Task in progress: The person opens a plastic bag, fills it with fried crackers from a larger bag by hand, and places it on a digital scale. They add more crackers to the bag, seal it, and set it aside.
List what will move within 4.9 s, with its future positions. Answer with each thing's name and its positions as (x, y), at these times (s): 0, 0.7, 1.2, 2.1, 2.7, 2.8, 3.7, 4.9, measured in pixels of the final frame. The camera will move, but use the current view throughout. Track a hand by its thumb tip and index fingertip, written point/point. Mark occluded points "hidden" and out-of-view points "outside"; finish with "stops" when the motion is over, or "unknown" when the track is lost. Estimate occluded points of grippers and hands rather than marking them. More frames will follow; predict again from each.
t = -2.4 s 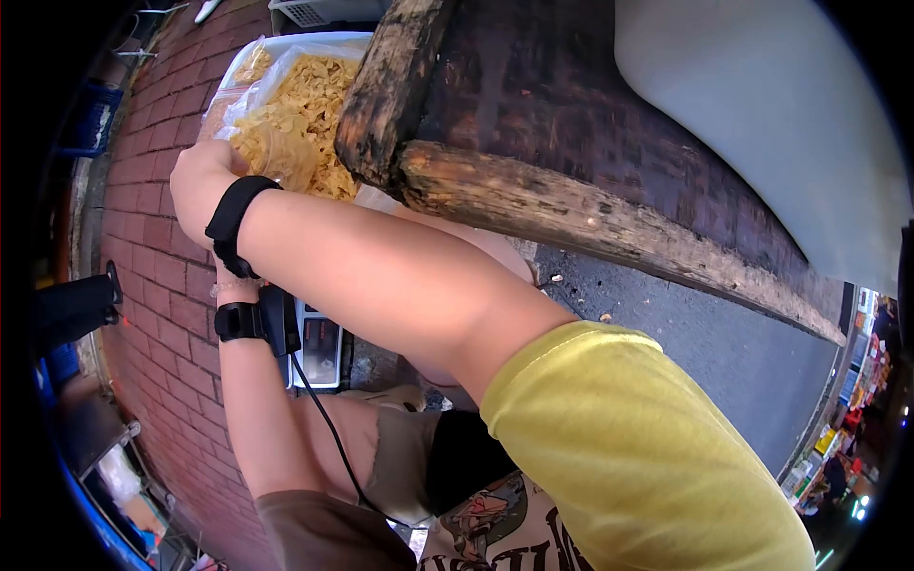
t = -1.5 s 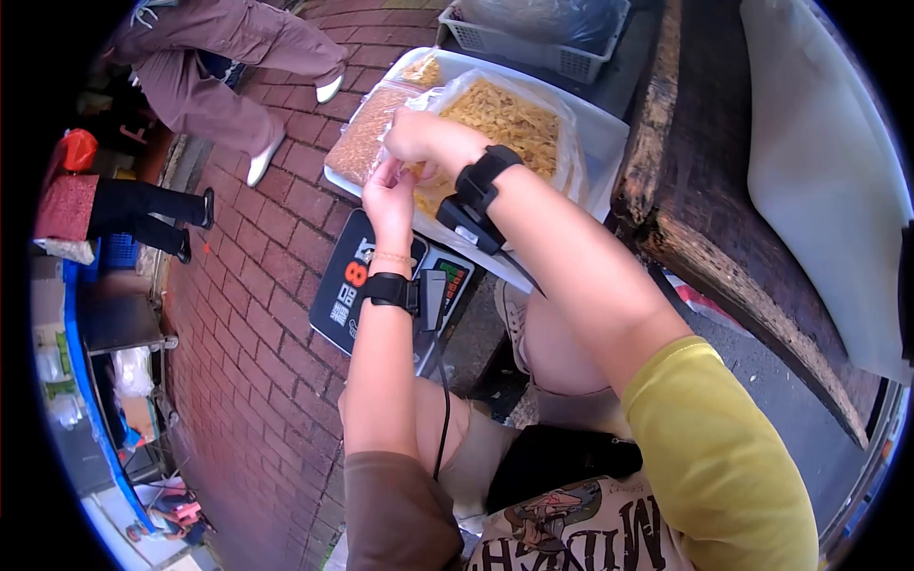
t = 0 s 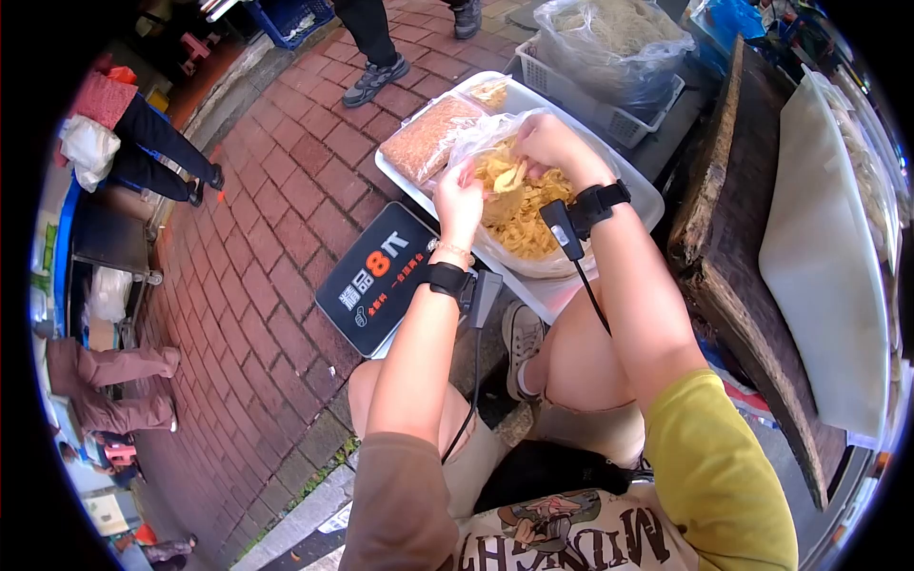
small clear zip bag of crackers: (498, 180) (496, 186) (500, 208) (497, 189) (485, 184) (483, 184) (495, 181) (506, 194)
left hand: (476, 175)/(471, 153) (484, 184)/(471, 157) (486, 198)/(493, 165) (482, 198)/(475, 165) (463, 181)/(454, 159) (463, 180)/(453, 158) (487, 185)/(474, 153) (500, 185)/(503, 148)
right hand: (511, 149)/(519, 147) (501, 148)/(504, 140) (493, 198)/(484, 197) (509, 159)/(502, 158) (549, 252)/(546, 197) (553, 248)/(548, 213) (547, 128)/(557, 111) (506, 175)/(504, 168)

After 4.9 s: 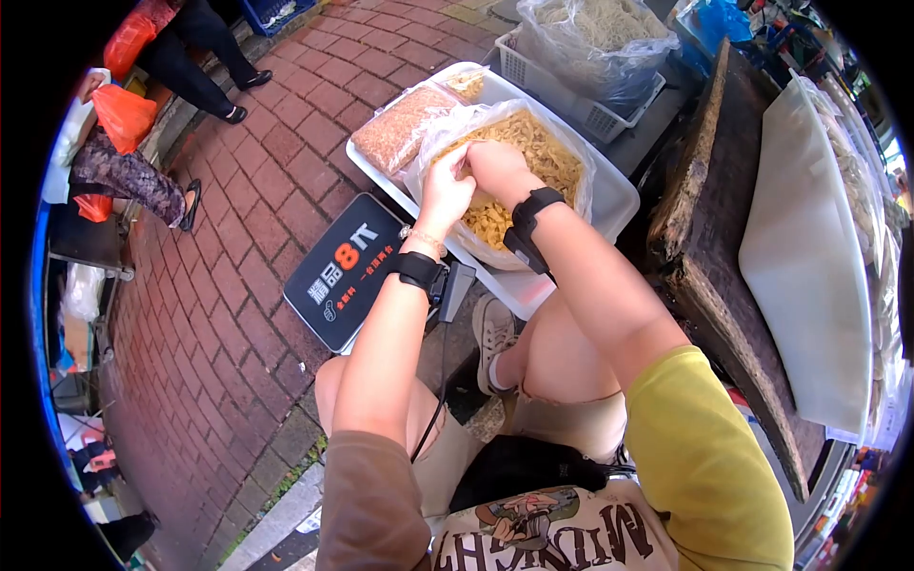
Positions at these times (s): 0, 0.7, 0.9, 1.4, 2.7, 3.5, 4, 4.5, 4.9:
small clear zip bag of crackers: (478, 186) (473, 177) (473, 168) (462, 181) (467, 183) (461, 189) stops
left hand: (473, 176)/(477, 138) (459, 175)/(459, 145) (455, 175)/(455, 145) (445, 173)/(445, 143) (456, 179)/(449, 153) (442, 182)/(444, 157) (433, 203)/(436, 188) (447, 207)/(453, 199) (447, 205)/(454, 196)
right hand: (479, 166)/(477, 158) (483, 164)/(475, 156) (484, 145)/(487, 113) (462, 167)/(456, 154) (480, 158)/(466, 150) (467, 191)/(451, 179) (464, 189)/(443, 171) (464, 186)/(450, 169) (462, 196)/(446, 180)

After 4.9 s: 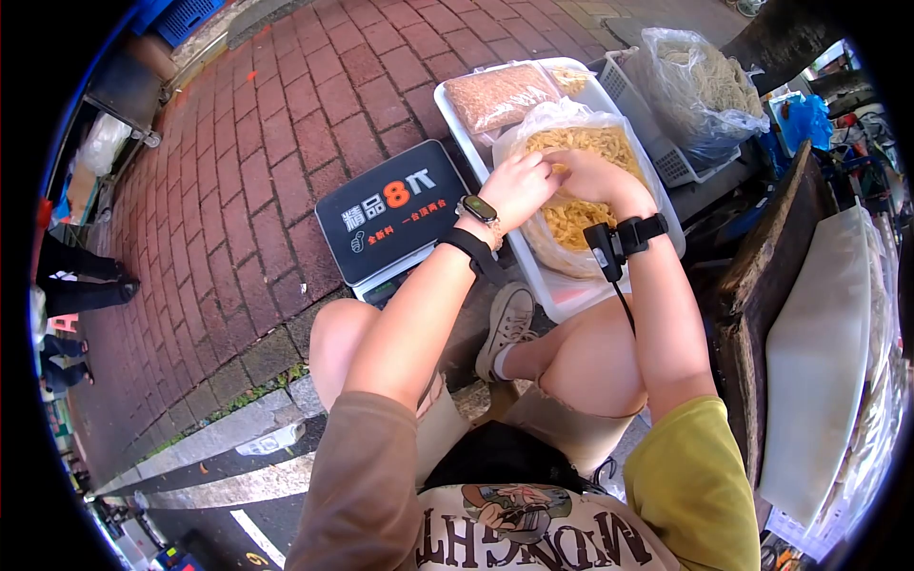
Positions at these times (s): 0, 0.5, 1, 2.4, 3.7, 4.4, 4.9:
small clear zip bag of crackers: (558, 183) (553, 175) (569, 161) (284, 270) (319, 247) (310, 254) (316, 244)
left hand: (538, 185)/(548, 180) (537, 163)/(535, 150) (563, 137)/(550, 132) (227, 167)/(238, 169) (277, 163)/(291, 164) (271, 164)/(283, 164) (277, 163)/(292, 162)
right hand: (557, 183)/(544, 162) (555, 180)/(553, 170) (579, 139)/(576, 118) (271, 190)/(245, 177) (326, 206)/(313, 187) (321, 207)/(315, 172) (329, 195)/(325, 166)

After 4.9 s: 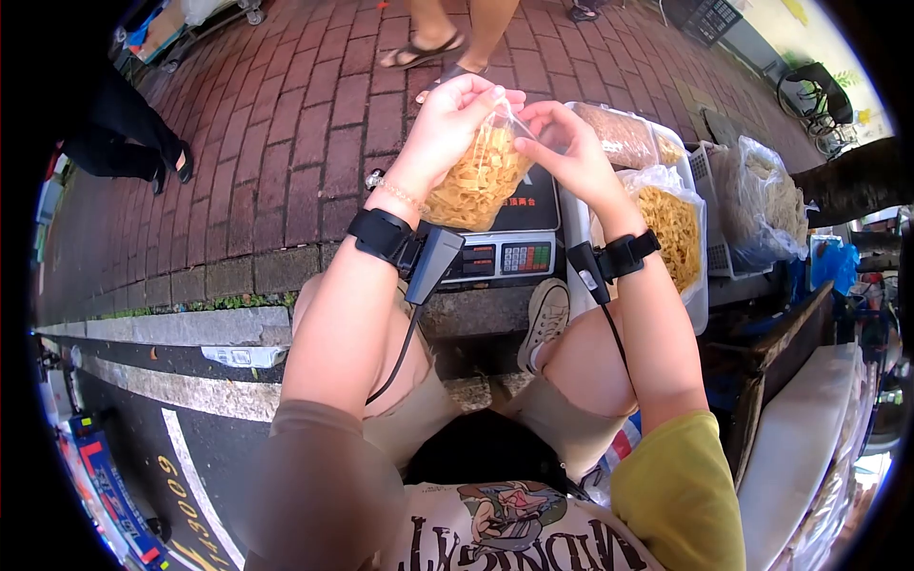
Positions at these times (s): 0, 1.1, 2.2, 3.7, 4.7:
small clear zip bag of crackers: (481, 174) (490, 179) (488, 187) (511, 200) (556, 165)
left hand: (501, 86)/(509, 94) (383, 55)/(379, 51) (383, 48)/(394, 51) (532, 136)/(518, 143) (590, 144)/(580, 153)
right hand: (517, 141)/(522, 117) (517, 170)/(524, 162) (556, 152)/(550, 156) (552, 160)/(550, 156) (574, 190)/(568, 178)

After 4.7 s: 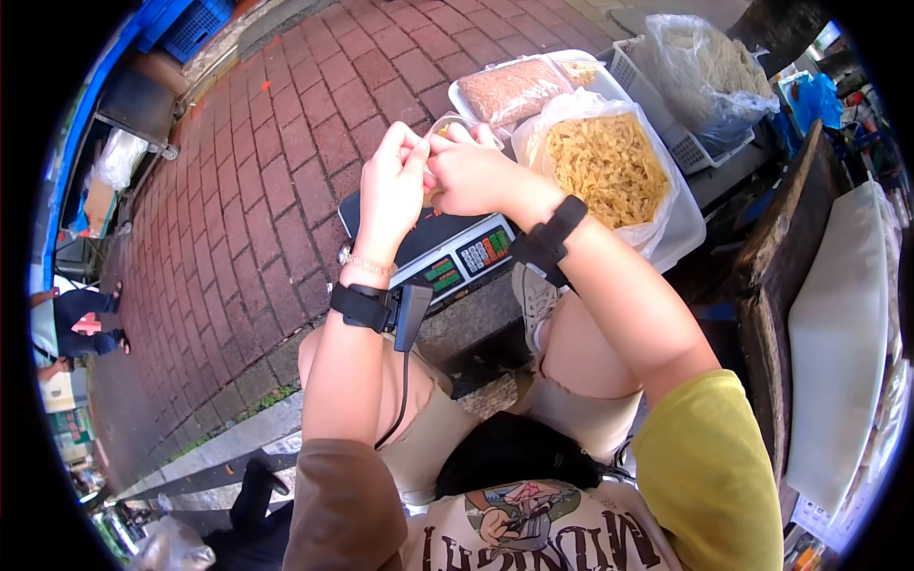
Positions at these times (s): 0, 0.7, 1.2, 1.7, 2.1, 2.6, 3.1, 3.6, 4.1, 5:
small clear zip bag of crackers: (446, 160) (446, 169) (459, 172) (472, 177) (488, 175) (599, 134) (581, 162) (581, 172) (581, 173) (574, 178)
left hand: (425, 139)/(421, 153) (412, 142)/(413, 151) (431, 140)/(431, 149) (447, 145)/(445, 155) (464, 143)/(462, 150) (586, 100)/(579, 107) (558, 145)/(557, 148) (574, 143)/(568, 145) (566, 142)/(559, 145) (564, 152)/(557, 151)
right hand: (440, 190)/(432, 181) (566, 184)/(602, 158) (562, 199)/(570, 193) (587, 159)/(593, 160) (615, 149)/(603, 151) (632, 107)/(612, 97) (611, 104)/(603, 116) (581, 132)/(572, 118) (575, 145)/(576, 146) (579, 143)/(576, 139)

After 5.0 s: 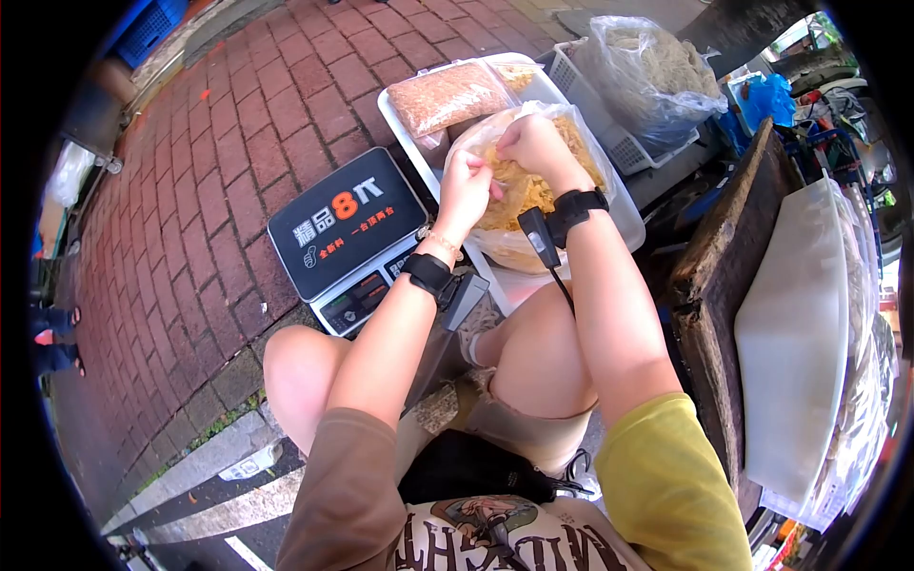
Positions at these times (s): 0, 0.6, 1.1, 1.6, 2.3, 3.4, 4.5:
small clear zip bag of crackers: (504, 186) (502, 183) (509, 196) (504, 183) (494, 190) (299, 238) (286, 248)
left hand: (489, 162)/(482, 161) (482, 167)/(478, 166) (495, 168)/(492, 173) (478, 166)/(478, 165) (468, 170)/(470, 173) (264, 194)/(268, 197) (247, 208)/(255, 208)
right hand: (505, 152)/(503, 147) (512, 137)/(516, 134) (495, 165)/(491, 158) (517, 147)/(516, 132) (490, 174)/(501, 148) (306, 182)/(307, 172) (276, 208)/(283, 193)

